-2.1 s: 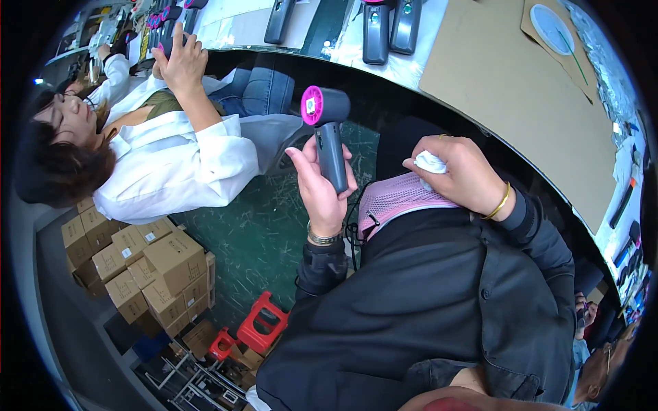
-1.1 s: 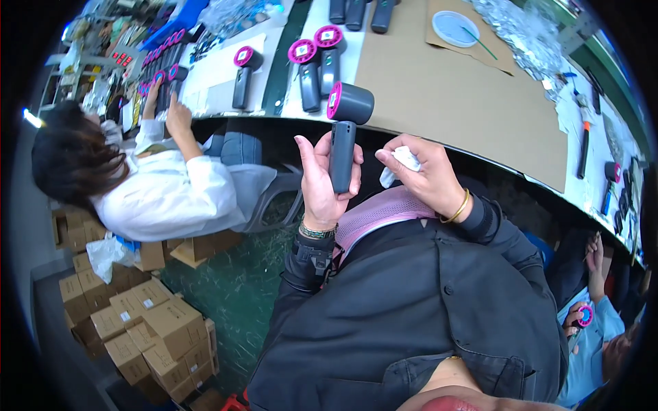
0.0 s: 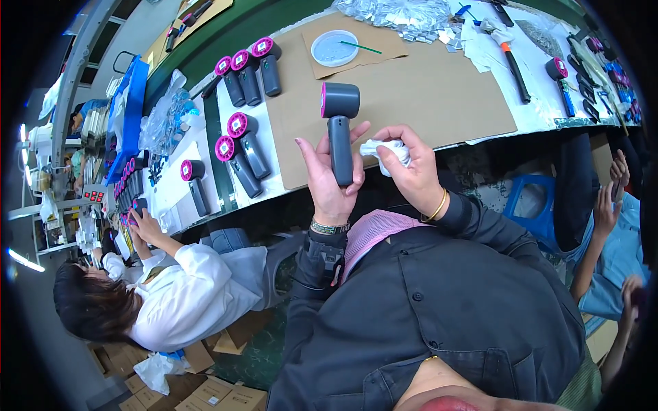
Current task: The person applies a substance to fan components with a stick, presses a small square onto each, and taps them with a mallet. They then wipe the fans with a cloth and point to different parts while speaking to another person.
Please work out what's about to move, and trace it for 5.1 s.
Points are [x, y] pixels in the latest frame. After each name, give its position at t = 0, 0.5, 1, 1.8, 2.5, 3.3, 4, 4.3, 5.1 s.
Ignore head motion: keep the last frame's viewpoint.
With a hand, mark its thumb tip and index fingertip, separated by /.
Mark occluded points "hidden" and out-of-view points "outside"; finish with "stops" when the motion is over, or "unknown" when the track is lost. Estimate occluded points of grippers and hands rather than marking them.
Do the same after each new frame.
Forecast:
dark gray handheld fan with pink ring: [339, 127] [343, 132] [338, 135] [340, 136] [331, 137] [227, 118] [155, 174] stops
crumpled white cloth: [389, 154] [371, 140] [404, 133] [393, 157] [390, 164] [390, 154] [393, 138] [393, 140] [390, 143]
left hand: [293, 139]/[348, 124] [299, 145]/[351, 141] [293, 147]/[350, 129] [294, 149]/[350, 131] [287, 152]/[340, 131] [192, 150]/[234, 113] [152, 182]/[158, 166] [153, 182]/[162, 167] [153, 179]/[163, 164]
right hand: [381, 149]/[380, 137] [378, 145]/[367, 137] [398, 126]/[394, 117] [382, 144]/[379, 136] [375, 150]/[371, 143] [378, 137]/[375, 132] [384, 124]/[382, 119] stops

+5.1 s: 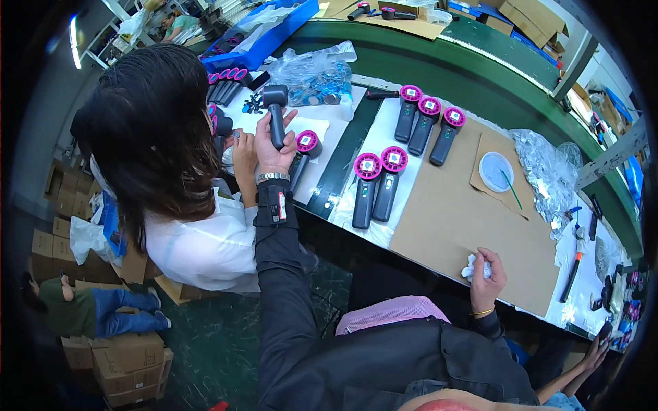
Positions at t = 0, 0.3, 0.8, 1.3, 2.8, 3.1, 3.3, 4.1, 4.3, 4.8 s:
dark gray handheld fan with pink ring: [276, 112] [277, 113] [286, 114] [297, 119] [348, 169] [351, 176] [360, 184] [376, 180] [380, 179] [345, 158]
crumpled white cloth: [476, 268] [475, 267] [475, 268] [475, 267] [432, 300] [425, 302] [433, 313] [467, 360] [466, 349] hidden
left hand: [267, 113]/[285, 110] [264, 114]/[287, 110] [267, 118]/[294, 110] [273, 122]/[302, 116] [312, 170]/[354, 166] [317, 178]/[360, 177] [321, 182]/[364, 183] unknown
right hand: [481, 255]/[480, 250] [479, 256]/[480, 251] [480, 254]/[480, 250] [479, 255]/[479, 250] [416, 277]/[411, 276] [410, 284]/[406, 284] [419, 321]/[417, 332] [439, 389]/[444, 408] [431, 362]/[432, 377] [378, 210]/[362, 186]

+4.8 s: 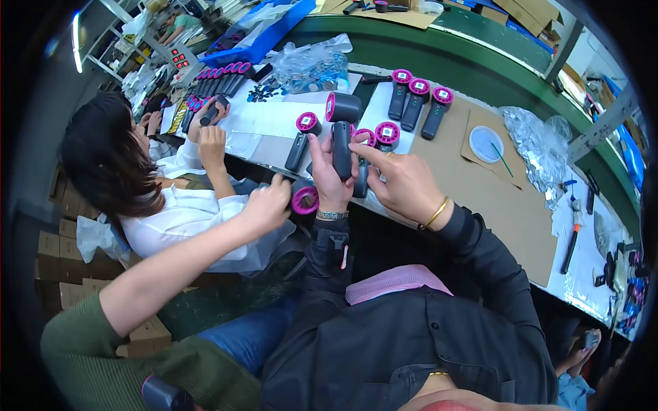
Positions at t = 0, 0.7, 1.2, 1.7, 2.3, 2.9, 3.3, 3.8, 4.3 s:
dark gray handheld fan with pink ring: [341, 130] [308, 147] [289, 215] [295, 204] [309, 111] [314, 112] [314, 117] [419, 125] [568, 221]
crumpled white cloth: hidden hidden hidden hidden [397, 205] [419, 217] [417, 219] [454, 186] [463, 193]
left hand: [307, 136]/[347, 129] [275, 158]/[312, 147] [258, 225]/[294, 214] [269, 213]/[302, 200] [298, 117]/[317, 111] [304, 116]/[320, 113] [299, 120]/[322, 121] [396, 116]/[428, 129] [561, 196]/[567, 223]
right hand: [373, 170]/[356, 149] [332, 188]/[316, 160] [330, 236]/[302, 213] [328, 230]/[303, 211] [384, 195]/[372, 175] [408, 205]/[402, 187] [406, 206]/[400, 189] [460, 185]/[470, 176] [535, 279]/[539, 278]

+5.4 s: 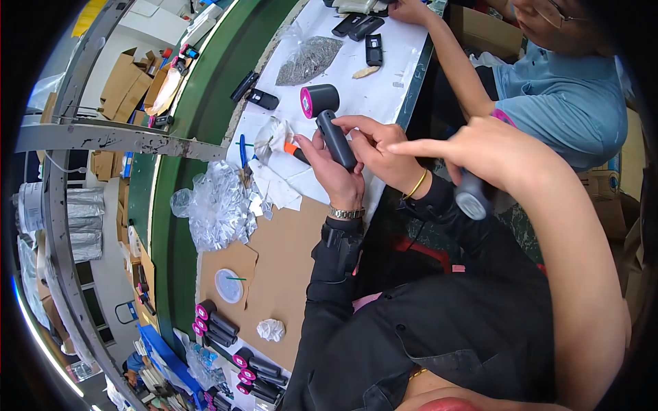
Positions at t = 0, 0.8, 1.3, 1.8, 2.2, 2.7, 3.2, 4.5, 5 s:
dark gray handheld fan with pink ring: [328, 122] [323, 123] [321, 122] [321, 122] [327, 120] [329, 138] [329, 169] [258, 301] [257, 383]
left hand: [292, 138]/[332, 122] [291, 143]/[325, 124] [290, 144]/[321, 123] [286, 145]/[325, 120] [289, 144]/[331, 121] [286, 161]/[337, 135] [286, 193]/[337, 162] [241, 331]/[263, 291] [260, 405]/[258, 377]
right hand: [357, 134]/[339, 124] [357, 153]/[342, 141] [353, 154]/[339, 143] [357, 156]/[345, 146] [361, 159]/[349, 148] [369, 169]/[356, 160] [361, 199]/[348, 191] [318, 276]/[305, 277] [302, 301]/[292, 301]

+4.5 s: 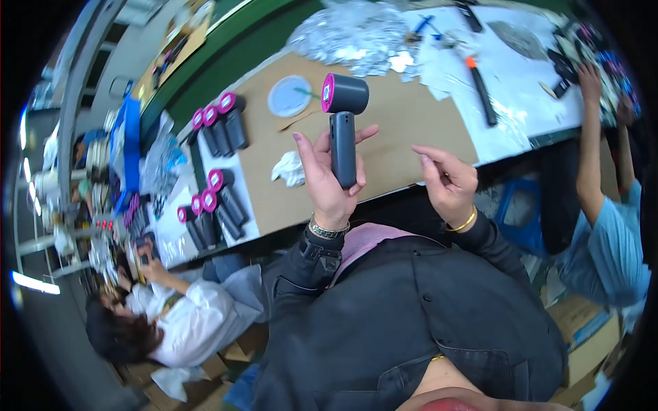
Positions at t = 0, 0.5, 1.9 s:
dark gray handheld fan with pink ring: [343, 123] [216, 214] [178, 241]
left hand: [290, 135]/[353, 121] [196, 241]/[222, 208] [165, 259]/[182, 239]
right hand: [425, 158]/[416, 147] [377, 165]/[367, 157] [365, 157]/[356, 148]

